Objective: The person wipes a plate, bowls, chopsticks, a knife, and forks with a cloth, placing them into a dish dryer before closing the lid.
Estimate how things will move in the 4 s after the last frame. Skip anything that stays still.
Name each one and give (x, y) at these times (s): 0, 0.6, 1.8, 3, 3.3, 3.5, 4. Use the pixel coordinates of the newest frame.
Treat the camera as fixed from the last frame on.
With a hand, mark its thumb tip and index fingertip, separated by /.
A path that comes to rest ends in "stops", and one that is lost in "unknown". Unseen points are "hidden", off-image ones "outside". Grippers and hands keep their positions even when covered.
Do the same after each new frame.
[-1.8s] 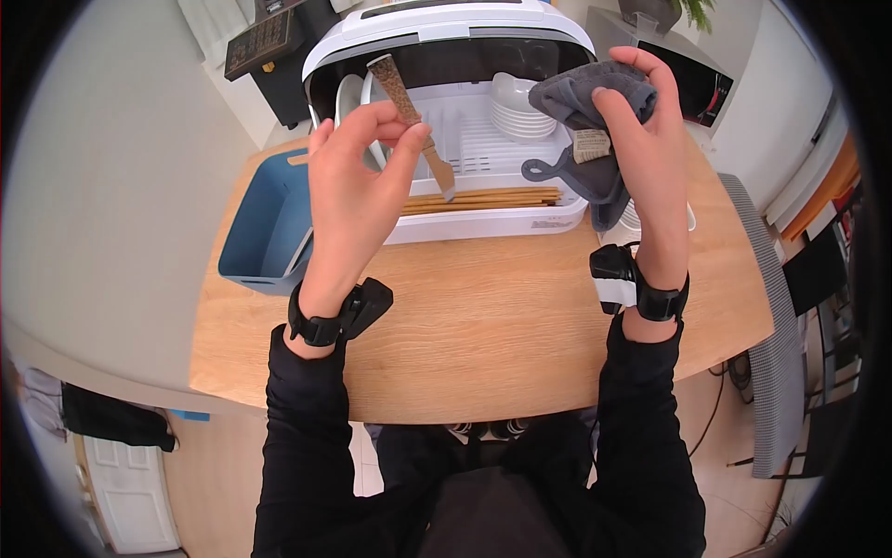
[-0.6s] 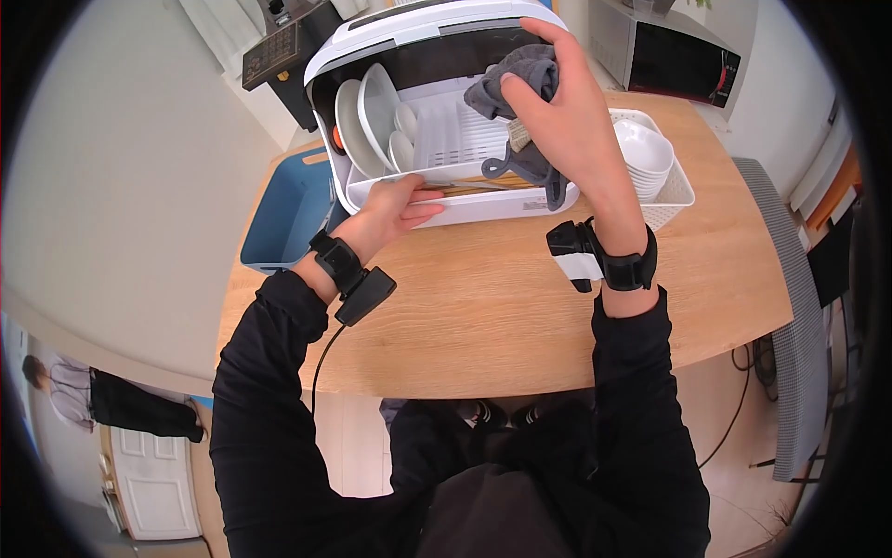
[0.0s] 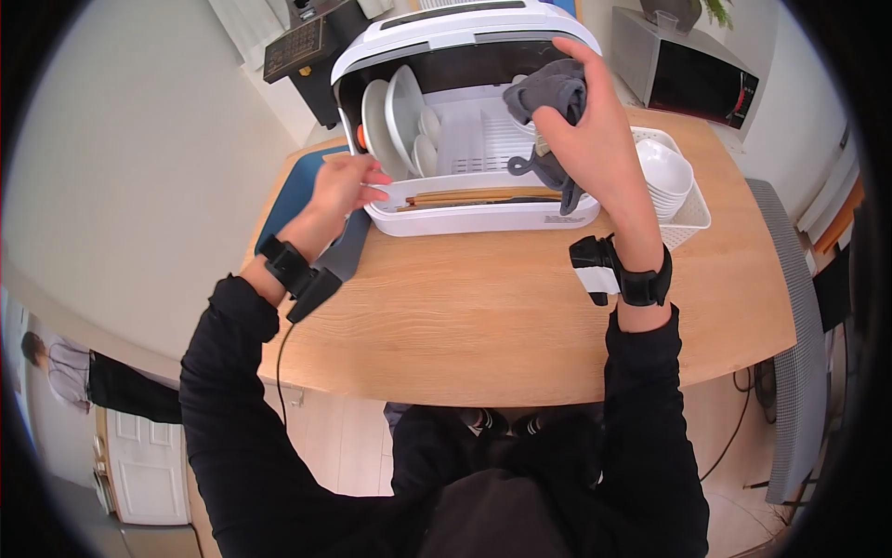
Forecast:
gray cloth: (549, 114) (530, 112) (552, 69) (474, 177) (531, 121) (560, 102) (498, 131)
silver table knife: hidden (333, 238) (343, 122) (404, 146) (362, 129) (361, 145) (419, 159)
left hand: (371, 160)/(377, 169) (334, 234)/(324, 224) (312, 158)/(325, 129) (411, 149)/(418, 137) (342, 142)/(344, 131) (339, 156)/(345, 142) (395, 166)/(409, 154)
right hand: (542, 109)/(561, 45) (534, 115)/(524, 72) (556, 93)/(531, 50) (506, 165)/(465, 129) (544, 114)/(537, 76) (571, 87)/(583, 59) (494, 150)/(515, 82)

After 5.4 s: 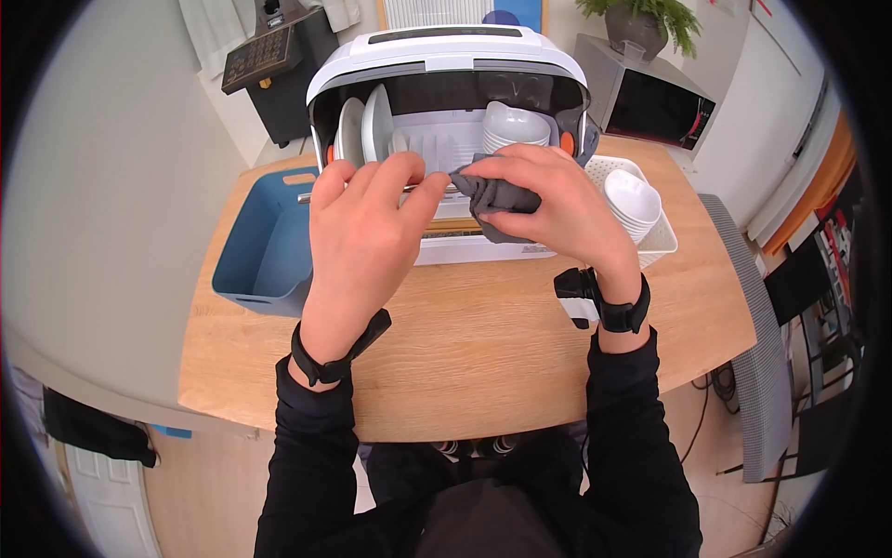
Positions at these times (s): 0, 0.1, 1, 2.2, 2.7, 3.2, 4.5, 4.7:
gray cloth: (499, 204) (500, 204) (557, 134) (491, 165) (506, 154) (546, 142) (526, 137) (487, 156)
silver table knife: (413, 188) (414, 188) (366, 170) (511, 131) (520, 135) (496, 135) (419, 130) (490, 132)
left hand: (420, 194)/(437, 181) (420, 192)/(437, 181) (338, 175)/(351, 165) (455, 197)/(460, 197) (463, 198)/(438, 193) (417, 177)/(411, 193) (402, 150)/(436, 148) (460, 183)/(471, 185)
right hand: (499, 211)/(473, 173) (496, 210)/(475, 175) (546, 142)/(555, 93) (497, 139)/(496, 120) (535, 118)/(524, 111) (581, 108)/(559, 97) (571, 102)/(535, 93) (522, 123)/(501, 117)

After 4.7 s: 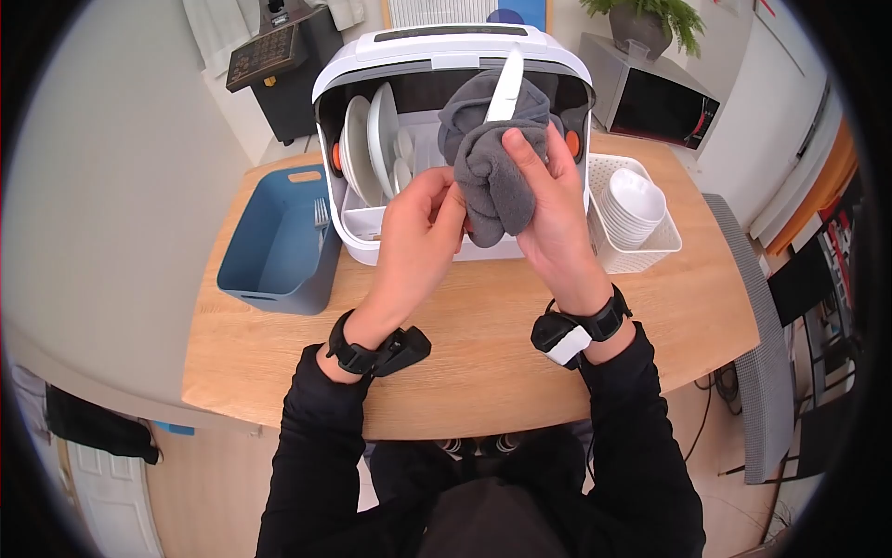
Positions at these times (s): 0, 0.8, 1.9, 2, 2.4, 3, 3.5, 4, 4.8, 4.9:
gray cloth: (491, 156) (611, 122) (600, 122) (600, 122) (601, 121) (599, 121) (593, 122) (590, 122) stops
silver table knife: (493, 133) (480, 190) (478, 220) (477, 220) (475, 229) stops
silver fork: hidden hidden hidden hidden hidden hidden (296, 274) (273, 267) (297, 148) (335, 166)
left hand: (464, 183)/(475, 185) (456, 196)/(455, 198) (468, 225)/(464, 219) (460, 224)/(458, 216) (286, 189)/(277, 185) (319, 250)/(313, 252) (310, 260)/(304, 263) (290, 252)/(278, 254) (269, 177)/(271, 168) (310, 182)/(320, 175)
right hand: (526, 123)/(504, 117) (644, 100)/(639, 88) (635, 97)/(624, 81) (634, 96)/(623, 80) (634, 97)/(624, 83) (632, 100)/(620, 84) (624, 100)/(614, 84) (621, 100)/(611, 84) (617, 98)/(607, 85) (614, 99)/(604, 82)

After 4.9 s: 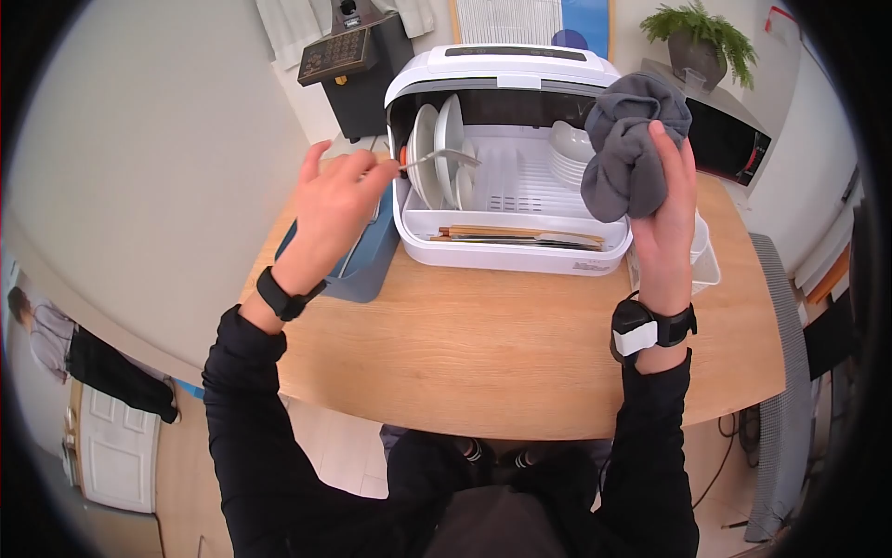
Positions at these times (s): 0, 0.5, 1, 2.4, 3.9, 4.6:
gray cloth: (630, 148) (537, 184) (562, 205) (552, 189) (632, 153) (543, 199)
silver fork: (404, 166) (513, 198) (515, 195) (570, 120) (571, 174) (514, 186)
left hand: (379, 177)/(390, 172) (499, 189)/(499, 192) (486, 190)/(490, 193) (490, 191)/(502, 181) (492, 203)/(500, 193) (491, 181)/(513, 181)
right hand: (657, 127)/(651, 111) (537, 212)/(523, 173) (547, 204)/(550, 170) (550, 163)/(557, 138) (651, 129)/(655, 113) (527, 206)/(529, 149)

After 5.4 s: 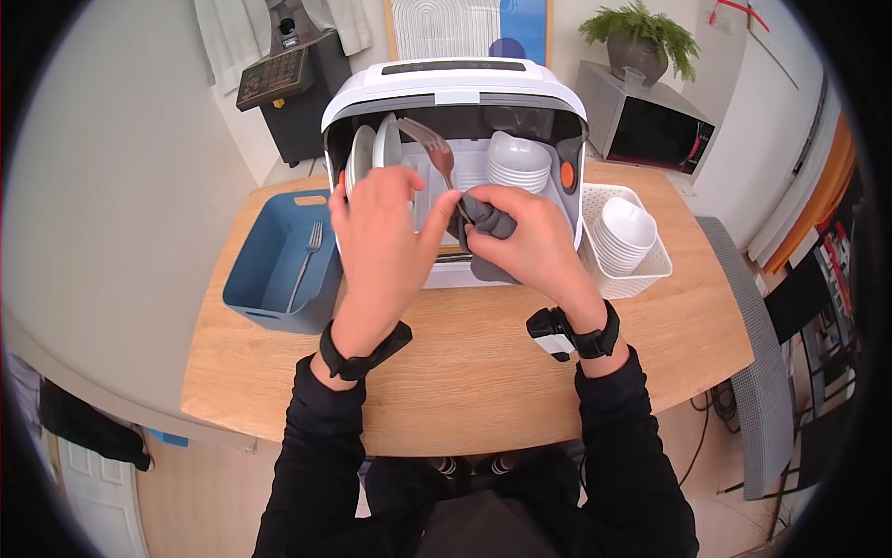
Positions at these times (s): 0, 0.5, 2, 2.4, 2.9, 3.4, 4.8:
gray cloth: (488, 223) (517, 218) (552, 180) (549, 183) (552, 182) (554, 178) (494, 239)
silver fork: (457, 193) (444, 195) (477, 256) stops
silver fork: (304, 266) (304, 266) (304, 266) (304, 266) (305, 265) (281, 228) (497, 242)
left hand: (436, 193)/(417, 190) (442, 193)/(440, 198) (433, 251)/(426, 246) (303, 242)/(295, 229) (306, 270)/(297, 264) (294, 222)/(291, 219) (444, 245)/(452, 242)
right hand: (476, 232)/(469, 198) (510, 229)/(507, 194) (539, 173)/(550, 143) (537, 176)/(548, 145) (540, 175)/(551, 145) (539, 170)/(552, 139) (469, 279)/(464, 192)

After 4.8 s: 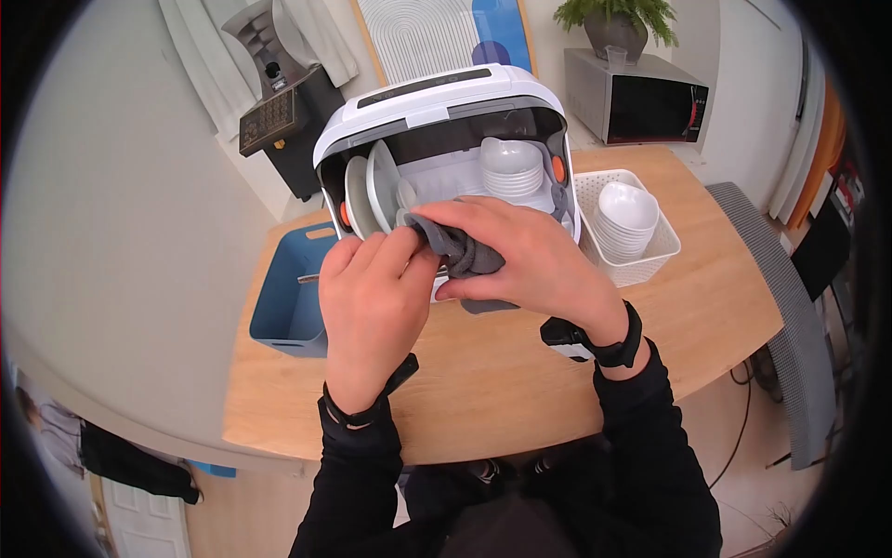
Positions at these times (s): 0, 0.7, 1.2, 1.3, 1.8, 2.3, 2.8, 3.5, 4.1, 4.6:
gray cloth: (463, 251) (454, 246) (465, 227) (469, 226) (504, 195) (553, 157) (504, 233) (482, 206) (471, 214) (499, 194)
silver fork: (397, 268) (386, 253) (383, 249) (393, 246) (400, 228) (395, 221) (432, 216) (471, 165) (465, 173) (477, 196)
left hand: (422, 264)/(427, 260) (414, 259)/(423, 251) (416, 240)/(420, 236) (416, 240)/(421, 236) (414, 227)/(415, 222) (390, 222)/(398, 219) (438, 247)/(456, 241) (442, 230)/(442, 225) (438, 238)/(444, 212) (468, 247)/(469, 232)
right hand: (448, 292)/(424, 213) (444, 280)/(437, 207) (465, 243)/(455, 202) (469, 241)/(460, 203) (493, 207)/(494, 163) (545, 161)/(557, 117) (489, 240)/(476, 190) (471, 183)/(468, 166) (466, 178)/(461, 168) (493, 163)/(497, 148)

